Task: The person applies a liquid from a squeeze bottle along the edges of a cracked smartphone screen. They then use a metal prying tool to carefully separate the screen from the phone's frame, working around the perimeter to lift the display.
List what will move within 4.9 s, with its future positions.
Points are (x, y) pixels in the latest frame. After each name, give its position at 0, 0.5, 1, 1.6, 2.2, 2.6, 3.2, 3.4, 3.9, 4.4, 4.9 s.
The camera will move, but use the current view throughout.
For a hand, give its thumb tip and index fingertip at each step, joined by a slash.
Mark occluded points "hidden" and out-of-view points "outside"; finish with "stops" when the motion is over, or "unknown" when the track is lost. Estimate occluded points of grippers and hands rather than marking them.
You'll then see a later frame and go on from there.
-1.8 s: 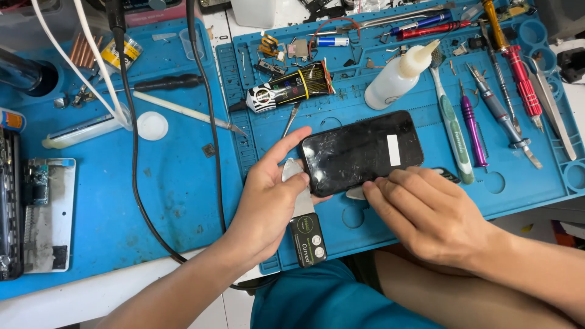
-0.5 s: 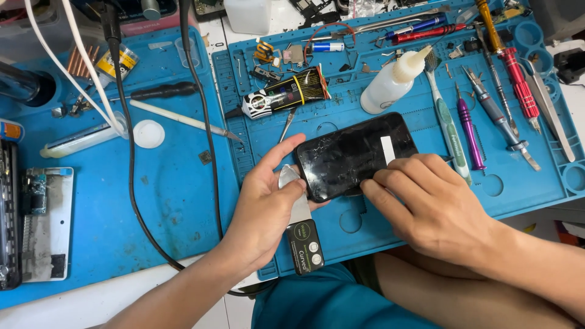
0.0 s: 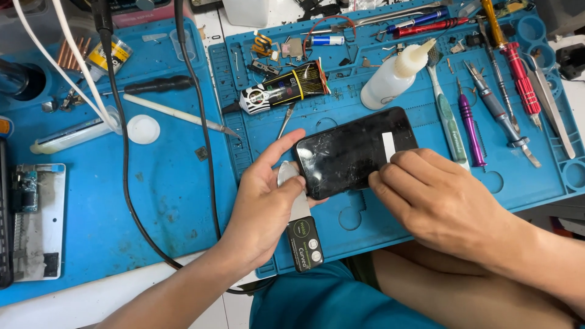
metal prying tool with black handle: (405, 178) (409, 184) (406, 180) (448, 148) (416, 169) (421, 167) (428, 165) (440, 149) (435, 160) (454, 132) (445, 149)
left hand: (303, 177)/(304, 130) (304, 176)/(304, 129) (304, 178)/(303, 129) (307, 175)/(303, 130) (306, 175)/(302, 130) (311, 175)/(303, 130) (309, 179)/(302, 132) (314, 177)/(303, 132) stops
right hand: (374, 184)/(378, 175) (377, 188)/(374, 181) (376, 190)/(372, 184) (387, 177)/(385, 170) (393, 187)/(386, 177) (396, 173)/(397, 164) (403, 181)/(398, 169) (409, 174)/(406, 163) (406, 173)/(404, 163) (415, 160)/(415, 150) (418, 164)/(418, 155)

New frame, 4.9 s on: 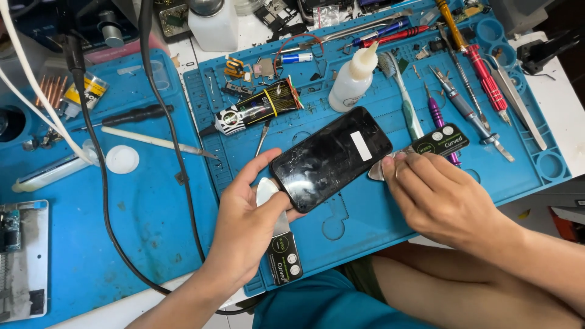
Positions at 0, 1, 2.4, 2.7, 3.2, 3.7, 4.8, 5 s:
black smartphone with cracked screen: (332, 159) (337, 163) (332, 168) (333, 170) (336, 170) (336, 171) (364, 182) (372, 189)
metal prying tool with black handle: (416, 153) hidden (448, 119) stops
left hand: (292, 194)/(281, 148) (290, 193)/(284, 151) (291, 203)/(293, 155) (292, 204)/(294, 156) (294, 202)/(293, 156) (299, 200)/(294, 158) (282, 186)/(275, 131) (282, 172)/(277, 129)
right hand: (391, 169)/(389, 160) (433, 108)/(429, 93) (312, 224)/(304, 197) (308, 228)/(304, 196) (306, 230)/(305, 198) (346, 208)/(337, 170) (362, 219)/(337, 155) (369, 212)/(341, 164)

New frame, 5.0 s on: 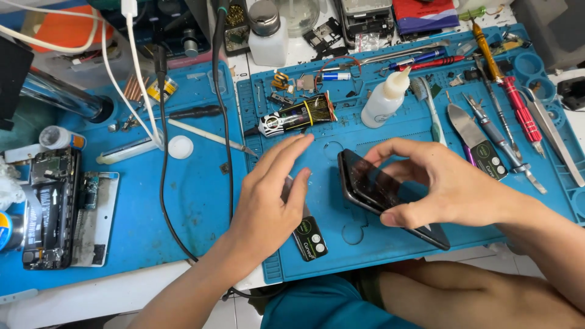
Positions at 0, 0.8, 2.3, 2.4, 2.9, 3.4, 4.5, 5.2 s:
black smartphone with cracked screen: (391, 198) (354, 185) (341, 184) (342, 187) (340, 183) (334, 180) (332, 183) (335, 185)
metal prying tool with black handle: (476, 142) (476, 142) (476, 142) (476, 142) (468, 128) (482, 200) (396, 232) hidden
left hand: (310, 171)/(311, 133) (348, 166)/(333, 114) (332, 171)/(323, 122) (332, 173)/(321, 122) (329, 169)/(315, 118) (324, 164)/(309, 119) (331, 169)/(302, 114) (331, 167)/(306, 129)
right hand: (386, 219)/(364, 172) (352, 183)/(336, 146) (471, 133)/(461, 116) (508, 101)/(499, 89) (469, 139)/(471, 110) (462, 189)/(450, 179) (387, 242)/(383, 240) (392, 250)/(396, 245)

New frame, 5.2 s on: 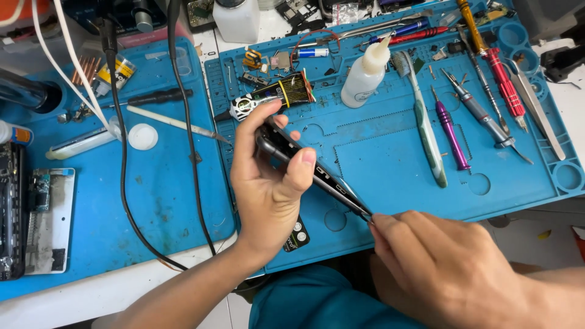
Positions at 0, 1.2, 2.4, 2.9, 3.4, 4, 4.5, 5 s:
black smartphone with cracked screen: (314, 171) (322, 173) (325, 178) (326, 179) (323, 174) (320, 172) (317, 171) (315, 171)
metal prying tool with black handle: hidden hidden (514, 261) (511, 248) (507, 235) (504, 227) (504, 223) (443, 176)
left hand: (308, 151)/(280, 110) (317, 161)/(286, 110) (318, 160)/(280, 122) (328, 166)/(287, 123) (321, 159)/(279, 117) (316, 156)/(274, 114) (309, 153)/(270, 111) (305, 154)/(265, 97)
right hand: (377, 237)/(381, 231) (380, 229)/(381, 233) (397, 236)/(402, 245) (391, 229)/(411, 242) (391, 226)/(389, 211) (392, 221)/(388, 207) (391, 219)/(386, 205) (399, 219)/(385, 210)

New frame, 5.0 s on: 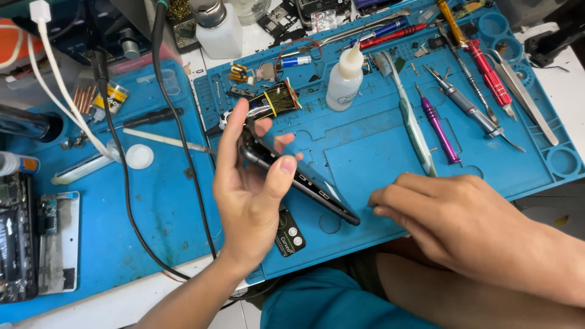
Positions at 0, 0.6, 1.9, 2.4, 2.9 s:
black smartphone with cracked screen: (299, 175) (293, 182) (271, 166) (241, 153) (248, 152)
metal prying tool with black handle: (429, 170) (388, 139) (403, 164) stops
white squeeze bottle with needle tip: (345, 80) (345, 80) (345, 80) (363, 113) (355, 166)
left hand: (287, 160)/(246, 109) (255, 130)/(289, 101) (218, 118)/(255, 80) (179, 117)/(203, 73) (184, 115)/(204, 79)
right hand: (386, 216)/(374, 208) (398, 142)/(389, 129) (341, 117)/(368, 28) (357, 136)/(349, 77) (372, 176)/(352, 143)

